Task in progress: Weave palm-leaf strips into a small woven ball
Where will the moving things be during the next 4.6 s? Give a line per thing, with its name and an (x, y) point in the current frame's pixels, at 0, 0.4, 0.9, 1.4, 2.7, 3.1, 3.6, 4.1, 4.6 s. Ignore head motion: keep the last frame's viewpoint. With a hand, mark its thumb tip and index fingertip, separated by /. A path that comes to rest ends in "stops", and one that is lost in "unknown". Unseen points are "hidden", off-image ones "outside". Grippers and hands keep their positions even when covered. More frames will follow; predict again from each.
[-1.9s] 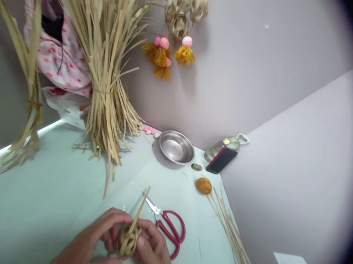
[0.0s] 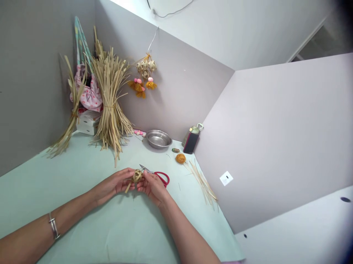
small woven palm-leaf ball: (137, 177) (137, 171) (134, 173) (134, 170) (132, 169) (133, 170) (134, 169) (137, 178) (138, 187)
left hand: (136, 171)/(142, 174) (132, 167)/(139, 166) (135, 174)/(140, 166) (132, 167)/(138, 164) (130, 166)/(135, 161) (132, 167)/(136, 164) (131, 166)/(136, 162) (136, 172)/(141, 171) (140, 180)/(145, 180)
right hand: (143, 170)/(136, 176) (137, 176)/(139, 164) (144, 170)/(142, 169) (143, 173)/(142, 178) (138, 177)/(139, 179) (138, 176)/(139, 179) (141, 172)/(141, 178) (145, 168)/(143, 174) (144, 173)/(144, 176)

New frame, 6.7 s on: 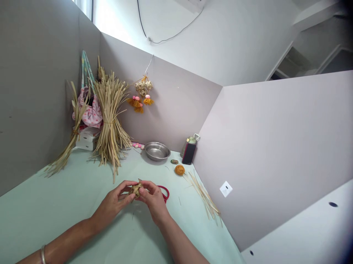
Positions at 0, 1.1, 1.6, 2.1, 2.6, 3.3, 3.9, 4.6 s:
small woven palm-leaf ball: (136, 190) (138, 189) (137, 191) (137, 187) (131, 192) (133, 190) (131, 189) (121, 179)
left hand: (135, 193)/(137, 185) (133, 187)/(137, 183) (133, 186)/(139, 184) (135, 193)/(138, 180) (131, 182)/(139, 184) (132, 187)/(137, 183) (130, 187)/(136, 182) (118, 176)/(125, 171)
right hand: (141, 189)/(139, 184) (143, 185)/(139, 184) (144, 184)/(136, 189) (137, 192)/(140, 180) (137, 198)/(133, 183) (138, 193)/(136, 190) (147, 185)/(142, 190) (156, 190)/(154, 182)

